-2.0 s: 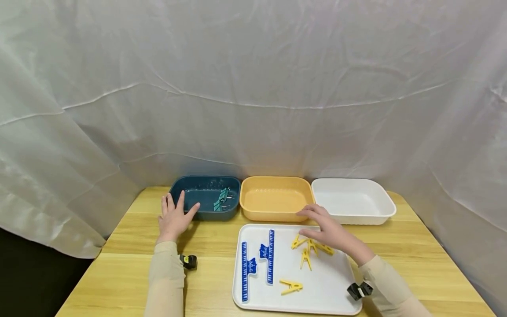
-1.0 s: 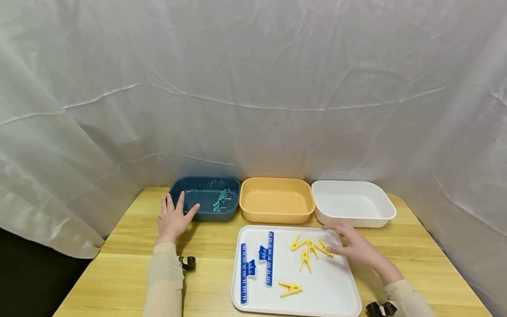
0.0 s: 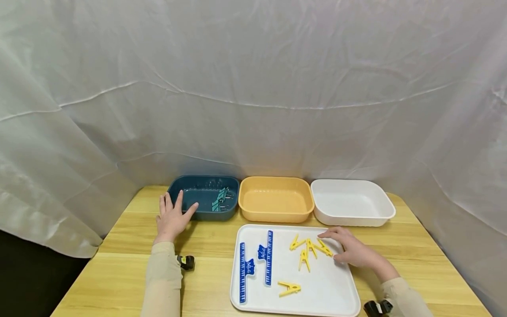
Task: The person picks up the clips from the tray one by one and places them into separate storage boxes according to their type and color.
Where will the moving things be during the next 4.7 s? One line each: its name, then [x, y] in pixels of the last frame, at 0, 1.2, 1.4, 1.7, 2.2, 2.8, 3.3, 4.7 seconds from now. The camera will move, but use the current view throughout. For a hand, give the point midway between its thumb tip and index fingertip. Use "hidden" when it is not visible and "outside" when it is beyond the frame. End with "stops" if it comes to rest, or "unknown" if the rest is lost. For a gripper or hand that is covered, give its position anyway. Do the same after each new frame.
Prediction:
yellow clothespin: [324, 249] [323, 249] [323, 250] [323, 249] [323, 248] [322, 244] [316, 239] [293, 221]
right hand: [328, 247] [325, 249] [325, 250] [325, 250] [325, 248] [323, 244] [316, 238] [294, 220]

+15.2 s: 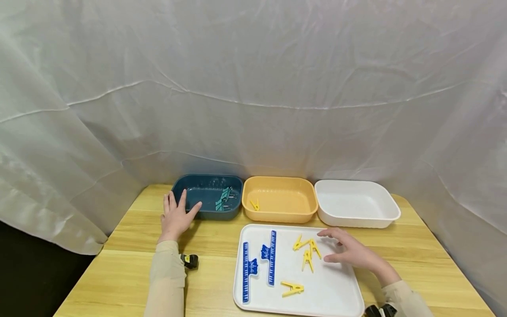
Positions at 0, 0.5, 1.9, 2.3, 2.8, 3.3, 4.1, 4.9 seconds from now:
yellow clothespin: [314, 247] [314, 247] [314, 249] [315, 249] [316, 249] [317, 245] [313, 234] [301, 224]
right hand: [322, 246] [321, 248] [317, 251] [316, 252] [318, 252] [318, 247] [315, 238] [303, 226]

